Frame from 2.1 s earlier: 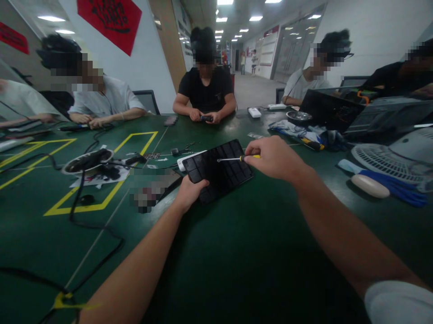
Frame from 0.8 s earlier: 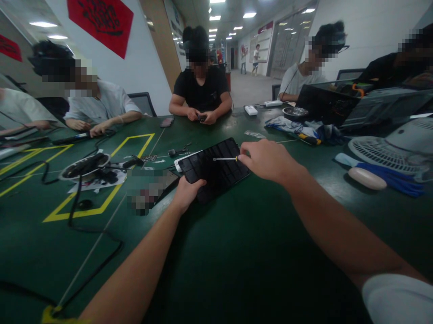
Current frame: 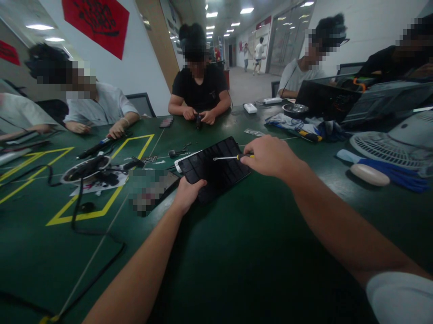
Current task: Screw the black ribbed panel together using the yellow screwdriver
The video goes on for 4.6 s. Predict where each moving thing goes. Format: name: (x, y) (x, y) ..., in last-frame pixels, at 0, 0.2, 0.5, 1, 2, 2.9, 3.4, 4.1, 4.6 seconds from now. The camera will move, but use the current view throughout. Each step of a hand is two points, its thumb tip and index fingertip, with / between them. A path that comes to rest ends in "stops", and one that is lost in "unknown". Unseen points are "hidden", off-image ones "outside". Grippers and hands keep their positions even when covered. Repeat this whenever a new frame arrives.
right hand: (243, 157)/(245, 157) (242, 156)/(246, 157) (243, 160)/(244, 153) (244, 158)/(244, 155) (240, 154)/(245, 157) (247, 158)/(243, 154) (242, 155)/(242, 153) (244, 151)/(242, 147) (243, 152)/(239, 151)

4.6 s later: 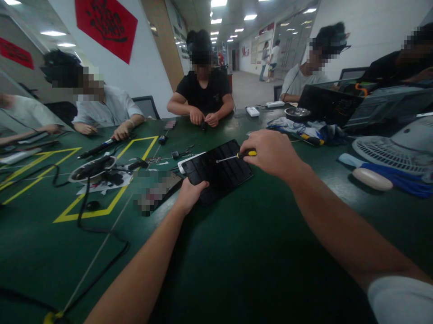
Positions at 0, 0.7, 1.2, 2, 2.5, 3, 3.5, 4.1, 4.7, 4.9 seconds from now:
right hand: (245, 156)/(241, 154) (243, 156)/(242, 155) (240, 159)/(243, 158) (245, 157)/(243, 154) (244, 158)/(242, 155) (243, 158)/(242, 155) (242, 158)/(245, 158) (243, 164)/(244, 157) (244, 159)/(244, 159) (242, 158)/(246, 162)

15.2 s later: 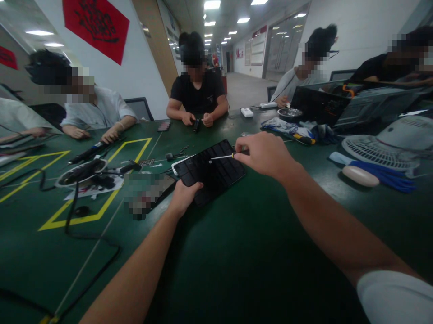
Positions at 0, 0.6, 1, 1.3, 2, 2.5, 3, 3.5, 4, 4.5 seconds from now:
black ribbed panel: (210, 170) (212, 171) (212, 173) (212, 173) (226, 169) (251, 156) (308, 145) (323, 143) (321, 125) (218, 175)
yellow and black screwdriver: (234, 156) (233, 160) (253, 140) (289, 159) (328, 155) stops
small black plastic bracket: hidden hidden hidden hidden hidden (239, 164) (295, 150) (282, 156) stops
left hand: (204, 184)/(200, 178) (204, 184)/(200, 178) (204, 186)/(202, 179) (204, 184)/(203, 178) (222, 191)/(217, 189) (217, 188)/(215, 177) (215, 187)/(214, 177) (215, 185)/(213, 176) (215, 185)/(213, 176) (202, 177)/(214, 175)
right hand: (237, 154)/(238, 154) (235, 158)/(238, 157) (256, 143)/(257, 143) (290, 163)/(291, 159) (226, 205)/(232, 172) (264, 178)/(253, 160) (311, 158)/(312, 149) (318, 152)/(320, 148) (304, 158)/(303, 158) (228, 200)/(218, 180)

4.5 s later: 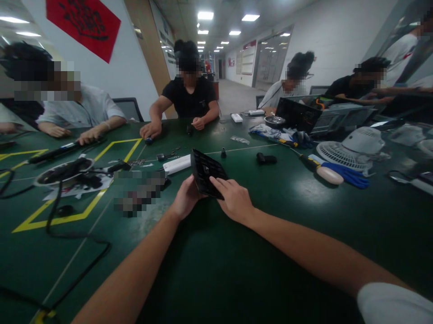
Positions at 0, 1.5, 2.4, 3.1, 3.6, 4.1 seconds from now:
black ribbed panel: (208, 174) (268, 152) (230, 168) (198, 202) stops
left hand: (193, 175)/(205, 174) (279, 149)/(267, 149) (244, 188)/(227, 160) (181, 201)/(178, 193) (183, 204)/(180, 196) (183, 206)/(181, 197)
right hand: (217, 197)/(209, 179) (263, 165)/(262, 161) (224, 202)/(220, 176) (273, 169)/(276, 164) (275, 165)/(272, 165) (287, 157)/(279, 154)

